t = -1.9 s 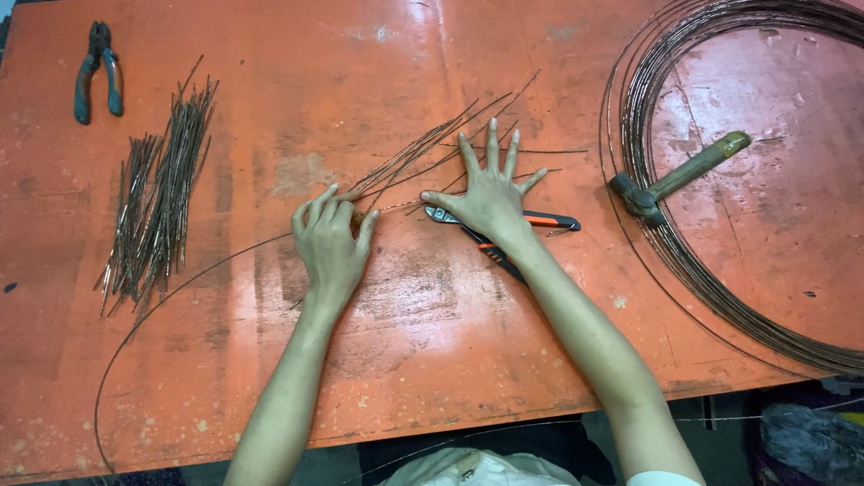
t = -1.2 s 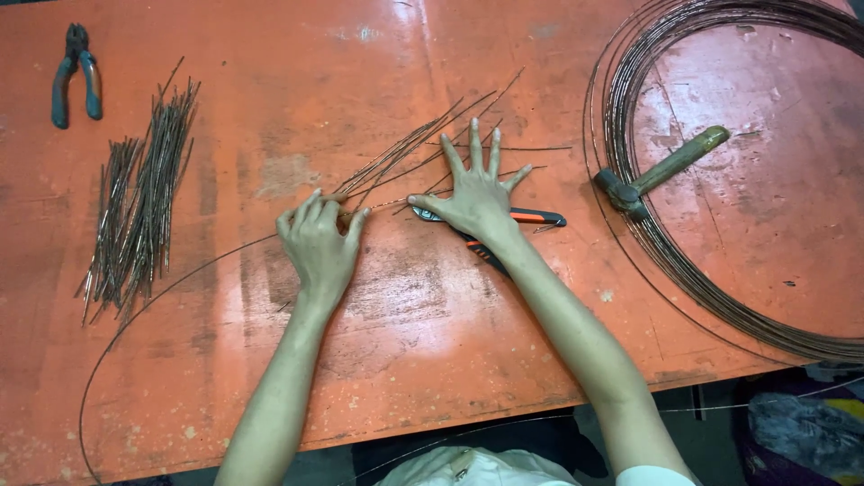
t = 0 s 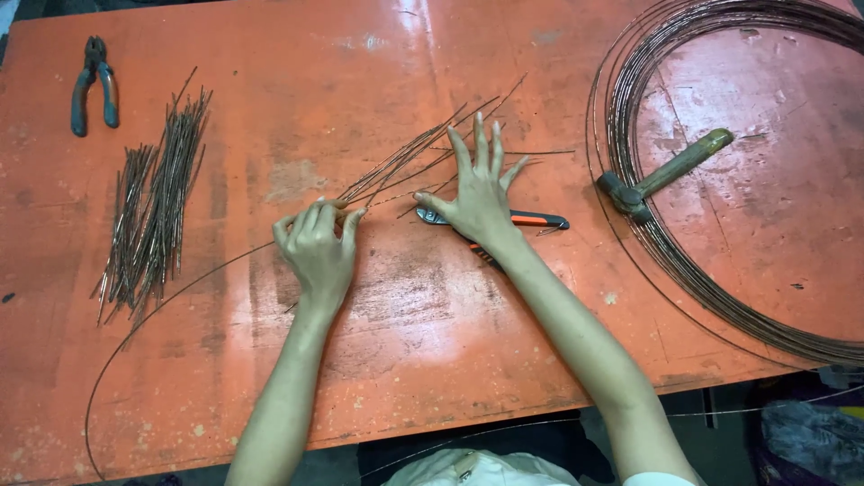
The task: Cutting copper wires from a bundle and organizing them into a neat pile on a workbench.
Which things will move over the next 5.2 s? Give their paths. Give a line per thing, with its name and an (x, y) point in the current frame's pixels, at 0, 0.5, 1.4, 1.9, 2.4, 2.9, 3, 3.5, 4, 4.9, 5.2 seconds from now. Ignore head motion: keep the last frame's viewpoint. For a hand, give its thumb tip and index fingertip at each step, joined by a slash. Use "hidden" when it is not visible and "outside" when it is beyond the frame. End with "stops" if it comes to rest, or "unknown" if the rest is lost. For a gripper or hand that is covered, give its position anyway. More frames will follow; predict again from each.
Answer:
right hand: (411, 195)/(447, 129) (408, 199)/(448, 126) (407, 200)/(444, 130) (405, 200)/(442, 125) (407, 201)/(442, 131) (470, 262)/(496, 201) (462, 253)/(489, 191) (406, 207)/(449, 133) (407, 204)/(453, 134) (412, 207)/(451, 151) (475, 271)/(499, 206)

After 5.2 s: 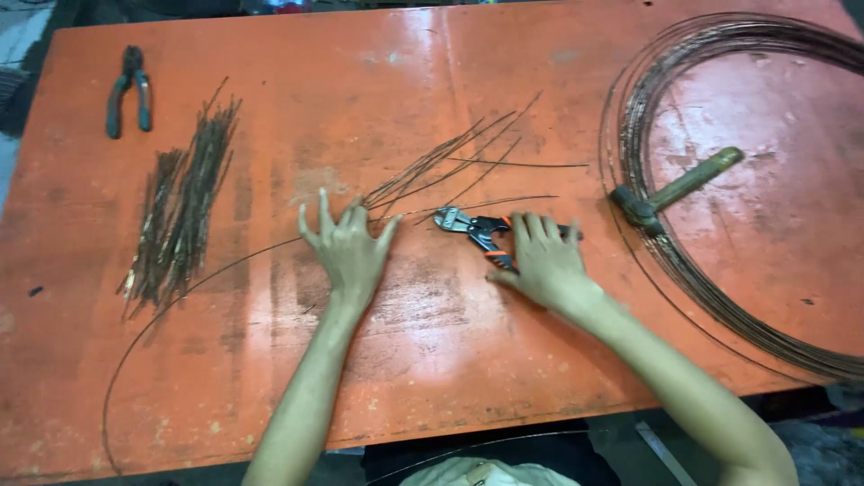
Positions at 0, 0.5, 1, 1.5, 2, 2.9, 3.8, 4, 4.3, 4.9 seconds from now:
orange and black bolt cutters: (493, 234) (508, 225) (463, 239) (467, 243) (464, 243) (455, 242) (445, 243) (450, 244) stops
long curved copper wire: (211, 275) (205, 278) (215, 271) (221, 266) (225, 267) (222, 260) (219, 265) stops
left hand: (397, 220)/(368, 218) (398, 221)/(367, 220) (400, 197)/(366, 209) (406, 191)/(374, 202) (411, 196)/(383, 201) (404, 198)/(386, 199) (393, 203)/(370, 211) (398, 198)/(371, 208) (398, 199)/(373, 209) (399, 202)/(373, 215)
right hand: (490, 280)/(514, 216) (517, 239)/(520, 211) (455, 249)/(460, 252) (440, 253)/(452, 258) (444, 255)/(451, 263) (433, 252)/(444, 267) (439, 252)/(440, 228) (440, 255)/(443, 231) (447, 255)/(457, 254) (430, 255)/(440, 263)

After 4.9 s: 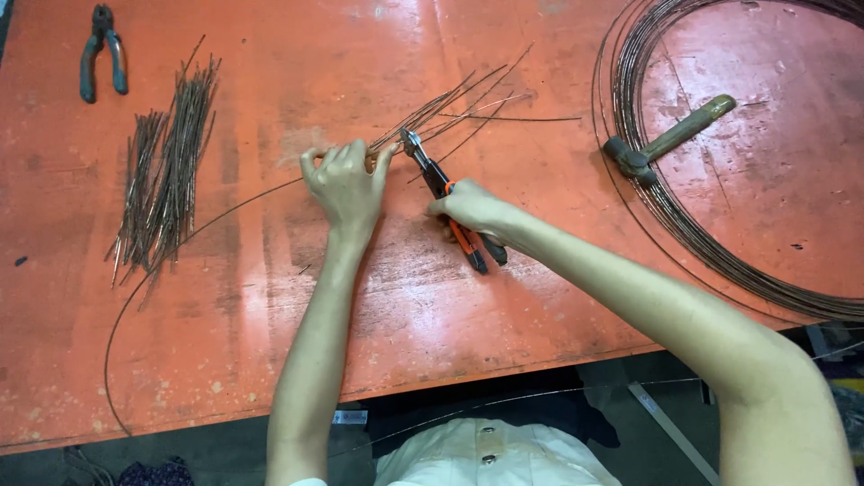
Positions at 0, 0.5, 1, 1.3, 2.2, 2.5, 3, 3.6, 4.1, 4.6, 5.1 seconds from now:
orange and black bolt cutters: (448, 196) (450, 192) (449, 195) (471, 188) (504, 154) (519, 136) (523, 138) (527, 128) (481, 194) (475, 192) (473, 194)
long curved copper wire: (213, 219) (217, 212) (213, 207) (195, 194) (248, 184) (244, 190) (251, 218) (252, 229) (236, 223) (232, 223) (241, 230)
left hand: (394, 154)/(367, 166) (393, 147)/(373, 158) (386, 153)/(367, 159) (373, 146)/(346, 155) (463, 147)/(483, 114) (392, 147)/(381, 117) (399, 184)/(402, 183) (393, 160)/(389, 166) (370, 158)/(376, 153) (363, 147)/(374, 144) (374, 151)/(377, 151)
right hand: (426, 208)/(436, 217) (430, 208)/(435, 217) (430, 203)/(438, 214) (451, 199)/(461, 205) (492, 169)/(484, 156) (512, 150)/(510, 139) (533, 161)/(528, 129) (529, 149)/(531, 116) (462, 215)/(473, 171) (447, 206)/(462, 170) (416, 134)/(447, 69)

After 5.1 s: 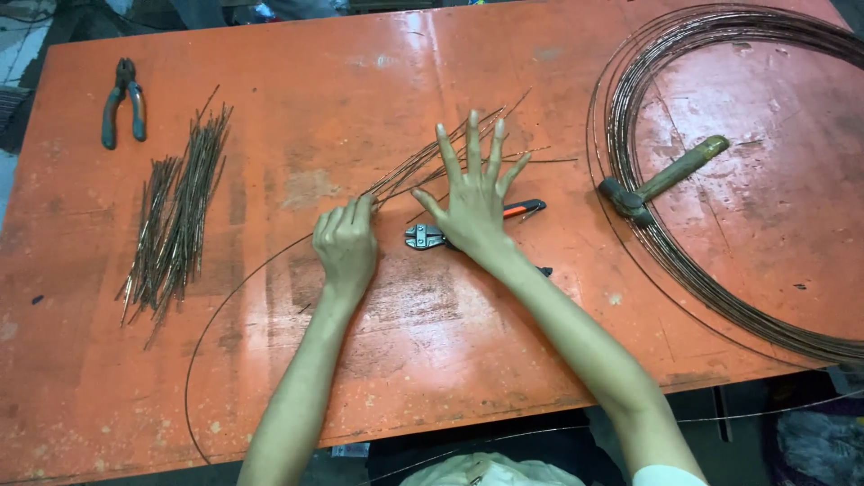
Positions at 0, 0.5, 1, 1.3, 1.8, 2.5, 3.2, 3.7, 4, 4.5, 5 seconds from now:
left hand: (369, 201)/(373, 201) (362, 221)/(379, 214) (374, 213)/(371, 200) (381, 215)/(379, 205) (379, 208)/(374, 208) (382, 211)/(377, 211) (389, 211)/(380, 209) (388, 216)/(386, 206) (390, 216)/(382, 211) (385, 212)/(381, 213) (386, 206)/(379, 212)
right hand: (410, 185)/(438, 125) (419, 209)/(431, 209) (436, 188)/(445, 180) (427, 191)/(462, 142) (425, 194)/(486, 121) (426, 192)/(477, 128) (421, 197)/(474, 126) (422, 200)/(476, 129) (422, 195)/(478, 126) (421, 190)/(488, 122) (417, 195)/(486, 122)

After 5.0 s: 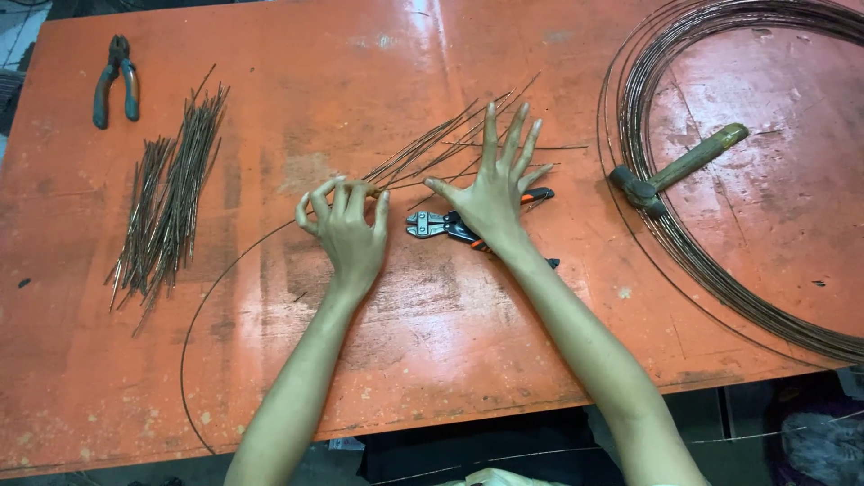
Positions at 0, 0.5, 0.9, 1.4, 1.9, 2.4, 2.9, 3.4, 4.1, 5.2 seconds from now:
orange and black bolt cutters: (473, 227) (473, 227) (473, 227) (473, 227) (473, 227) (482, 228) (480, 212) (475, 227) (452, 235) (449, 234)
long curved copper wire: (227, 270) (228, 269) (225, 273) (223, 278) (220, 278) (224, 275) (224, 275) (225, 276) (211, 282) (207, 282)
left hand: (386, 191)/(377, 196) (386, 189)/(375, 196) (393, 192)/(373, 202) (394, 198)/(371, 203) (389, 192)/(367, 203) (390, 196)/(370, 204) (393, 195)/(372, 205) (384, 193)/(368, 202) (359, 188)/(353, 193) (348, 187)/(345, 188)
right hand: (418, 180)/(492, 101) (419, 179)/(492, 102) (417, 185)/(485, 106) (440, 222)/(460, 151) (484, 263)/(484, 201) (530, 268)/(503, 195) (509, 240)/(505, 185) (494, 243)/(495, 223) (459, 272)/(467, 284) (448, 273)/(452, 278)

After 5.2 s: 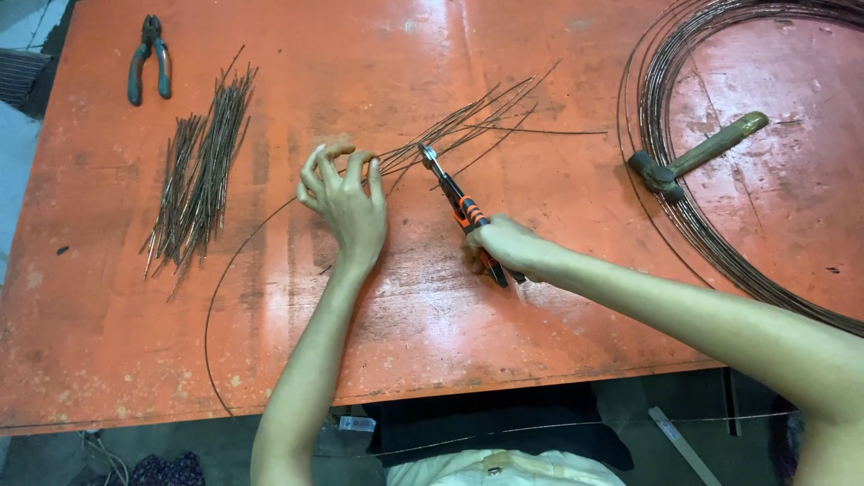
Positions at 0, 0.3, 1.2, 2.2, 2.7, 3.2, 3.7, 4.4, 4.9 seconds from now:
orange and black bolt cutters: (468, 212) (469, 209) (489, 206) (468, 228) (468, 228) (468, 228) (468, 228) (491, 223) (491, 173)
left hand: (374, 163)/(371, 163) (380, 165)/(381, 168) (370, 158)/(369, 161) (380, 163)/(378, 162) (388, 161)/(380, 165) (398, 159)/(381, 169) (398, 166)/(377, 178) (400, 170)/(380, 179) (391, 164)/(375, 175)
right hand: (467, 250)/(470, 256) (466, 248)/(468, 252) (496, 231)/(510, 197) (417, 161)/(484, 76) (417, 150)/(483, 59) (410, 155)/(474, 65) (520, 280)/(500, 195) (523, 253)/(526, 203) (520, 202)/(516, 193)

